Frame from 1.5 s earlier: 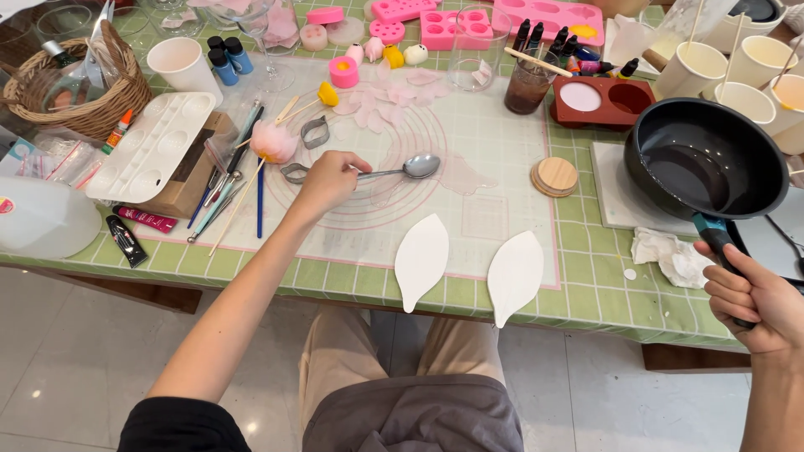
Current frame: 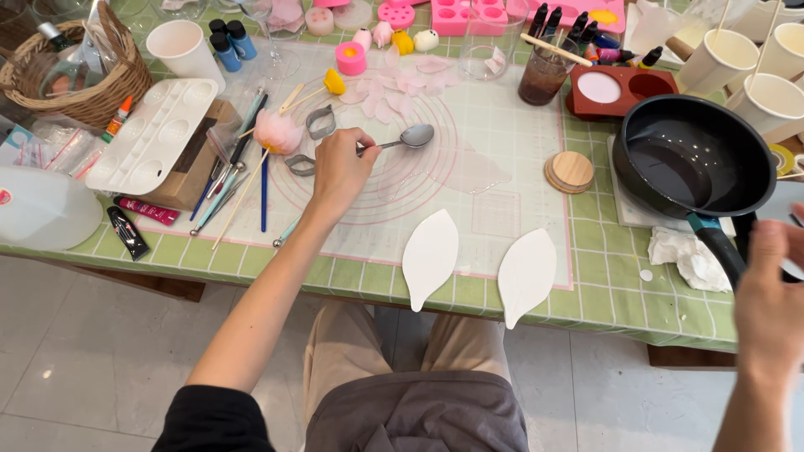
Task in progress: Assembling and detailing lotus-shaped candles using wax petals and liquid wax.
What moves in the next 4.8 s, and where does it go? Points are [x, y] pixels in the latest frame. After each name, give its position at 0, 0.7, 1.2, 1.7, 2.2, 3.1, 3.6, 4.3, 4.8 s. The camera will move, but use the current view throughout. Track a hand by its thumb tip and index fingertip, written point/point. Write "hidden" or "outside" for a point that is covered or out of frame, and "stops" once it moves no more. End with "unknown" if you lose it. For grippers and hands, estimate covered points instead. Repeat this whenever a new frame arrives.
metal spoon: [393, 143] [370, 153] [354, 167] [358, 177] [359, 192] [372, 177] [387, 175] [409, 182] [426, 184]
left hand: [376, 151]/[370, 148] [351, 161]/[345, 157] [332, 182]/[326, 175] [333, 195]/[328, 187] [331, 208]/[326, 201] [344, 190]/[341, 182] [357, 186]/[355, 180] [375, 189]/[374, 184] [390, 189]/[390, 182]
right hand: [768, 234]/[770, 232] [591, 219]/[590, 210] [571, 217]/[567, 210] [573, 216]/[569, 211] [574, 216]/[569, 212] [573, 216]/[567, 214] stops

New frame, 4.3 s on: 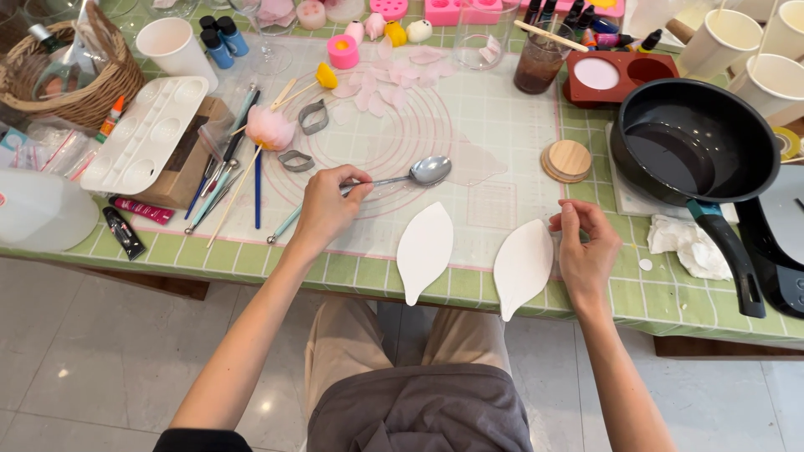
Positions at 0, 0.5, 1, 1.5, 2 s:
metal spoon: [402, 178] [419, 180] [411, 182] [400, 176] [368, 184]
left hand: [368, 186]/[367, 181] [383, 185]/[383, 178] [375, 183]/[375, 176] [363, 180]/[364, 172] [332, 190]/[332, 182]

